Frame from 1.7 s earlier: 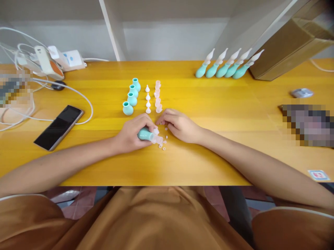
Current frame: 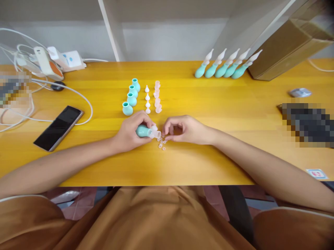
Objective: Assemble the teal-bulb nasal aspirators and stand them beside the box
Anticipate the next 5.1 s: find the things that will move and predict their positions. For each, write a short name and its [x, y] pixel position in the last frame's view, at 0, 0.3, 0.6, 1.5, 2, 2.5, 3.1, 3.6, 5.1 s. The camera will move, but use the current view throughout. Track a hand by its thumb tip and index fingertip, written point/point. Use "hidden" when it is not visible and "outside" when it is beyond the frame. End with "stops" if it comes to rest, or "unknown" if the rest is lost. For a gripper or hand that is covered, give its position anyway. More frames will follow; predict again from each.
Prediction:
teal aspirator bulb: [142, 131] [143, 131] [144, 132] [145, 154] [147, 159] [146, 155] [140, 135] [141, 141] hidden
translucent pink collar: [156, 134] [155, 134] [157, 139] [154, 161] [156, 166] [155, 161] [152, 137] [157, 144] [161, 119]
white nozzle tip: [154, 128] [154, 128] [157, 131] [159, 117] [147, 119] [147, 119] hidden hidden [147, 119]
left hand: [153, 134]/[148, 129] [153, 134]/[149, 129] [158, 137]/[152, 133] [155, 156]/[151, 152] [158, 164]/[155, 159] [156, 159]/[154, 154] [155, 143]/[146, 125] [155, 155]/[156, 127] unknown
right hand: [165, 138]/[166, 134] [168, 134]/[166, 133] [160, 134]/[158, 127] [158, 119]/[157, 117] [148, 119]/[145, 120] [149, 120]/[145, 120] [132, 143]/[159, 140] [135, 150]/[161, 144] [158, 125]/[166, 121]

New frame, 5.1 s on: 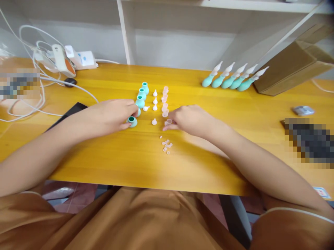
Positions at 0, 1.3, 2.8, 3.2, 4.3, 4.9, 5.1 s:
white nozzle tip: [146, 108] [153, 110] [155, 114] stops
teal aspirator bulb: [207, 81] [207, 81] [208, 80] [164, 97] [156, 144] stops
translucent pink collar: [213, 73] [213, 73] hidden [178, 84] [165, 145] stops
white nozzle tip: [218, 67] [218, 67] hidden [185, 78] [170, 146] stops
right hand: [164, 129]/[172, 126] [160, 106]/[156, 110] [223, 46]/[214, 66] [203, 42]/[175, 77] [158, 150]/[166, 145] stops

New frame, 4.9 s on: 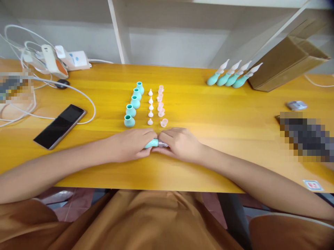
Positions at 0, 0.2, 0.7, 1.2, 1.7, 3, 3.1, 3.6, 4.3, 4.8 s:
teal aspirator bulb: [152, 144] [152, 144] [152, 143] [150, 143] [150, 142] [142, 137] [143, 138] [141, 134] [142, 133] [145, 138]
translucent pink collar: [161, 144] [161, 145] [160, 144] [160, 143] [160, 143] [152, 144] [153, 148] [151, 138] [153, 138] [156, 142]
left hand: [150, 147]/[149, 148] [148, 147]/[148, 148] [148, 147]/[149, 148] [148, 147]/[149, 148] [148, 146]/[149, 146] [163, 146]/[153, 137] [164, 149]/[157, 136] [161, 147]/[154, 133] [160, 145]/[152, 136] [161, 145]/[158, 140]
right hand: [152, 150]/[161, 143] [153, 150]/[160, 143] [155, 148]/[161, 145] [158, 150]/[162, 148] [159, 149]/[163, 148] [169, 144]/[162, 143] [162, 146]/[158, 144] [165, 143]/[160, 133] [164, 145]/[164, 144] [161, 143]/[162, 139]

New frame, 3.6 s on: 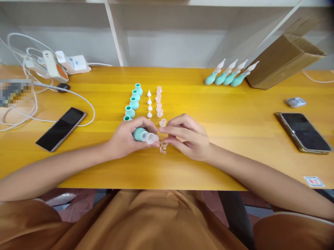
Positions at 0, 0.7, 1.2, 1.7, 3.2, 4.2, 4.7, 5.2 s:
teal aspirator bulb: [139, 134] [141, 133] [144, 138] [127, 115] [138, 82] [138, 84] [139, 82] [139, 81]
translucent pink collar: [150, 138] [152, 138] [155, 142] [143, 119] [138, 74] [137, 75] [159, 87] [158, 85]
white nozzle tip: hidden hidden hidden [165, 133] [148, 89] stops
left hand: [160, 147]/[153, 133] [159, 145]/[151, 136] [160, 144]/[157, 140] [146, 125]/[140, 116] [141, 83]/[138, 78] [138, 86]/[138, 81] [139, 85]/[138, 79] [139, 84]/[137, 78]
right hand: [163, 142]/[158, 132] [163, 144]/[163, 144] [159, 143]/[160, 138] [163, 139]/[160, 137] [147, 87]/[148, 88] [135, 61]/[142, 74] [153, 83]/[166, 85] [154, 72]/[164, 78]

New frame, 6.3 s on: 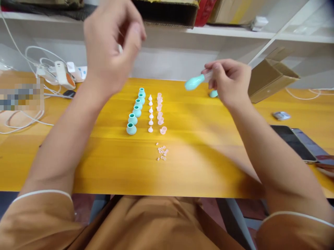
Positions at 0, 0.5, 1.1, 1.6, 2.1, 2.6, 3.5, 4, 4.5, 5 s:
teal aspirator bulb with pink collar: [195, 83] [157, 140] [158, 147] [158, 146] [158, 144] [158, 145] [158, 145] [156, 142] stops
left hand: [148, 37]/[146, 51] [156, 144]/[164, 139] [158, 150]/[164, 148] [160, 149]/[158, 144] [159, 147]/[160, 142] [160, 147]/[162, 141] [160, 148]/[159, 140] [158, 145]/[158, 138] stops
right hand: [215, 67]/[204, 71] [175, 135]/[169, 132] [170, 148]/[170, 151] [171, 143]/[172, 147] [168, 146]/[173, 137] [172, 145]/[171, 139] [174, 142]/[174, 144] [177, 144]/[178, 146] [170, 151]/[168, 153] [185, 130]/[182, 141]

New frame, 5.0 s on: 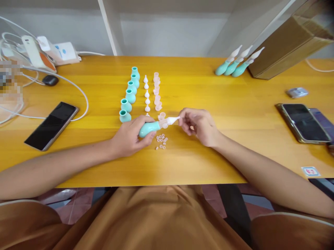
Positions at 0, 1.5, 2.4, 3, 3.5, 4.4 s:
teal aspirator bulb with pink collar: [150, 128] [141, 144] [145, 143] [145, 141] [146, 152] [146, 148]
white nozzle tip: [173, 121] [157, 141] [159, 140] [158, 136] [156, 145] [178, 66]
left hand: [153, 132]/[153, 124] [161, 148]/[160, 140] [164, 150]/[160, 141] [164, 143]/[161, 136] [160, 148]/[159, 146] [160, 149]/[157, 144]
right hand: [184, 115]/[181, 127] [161, 141]/[160, 138] [166, 145]/[164, 144] [167, 138]/[164, 139] [158, 151]/[161, 143] [177, 67]/[177, 67]

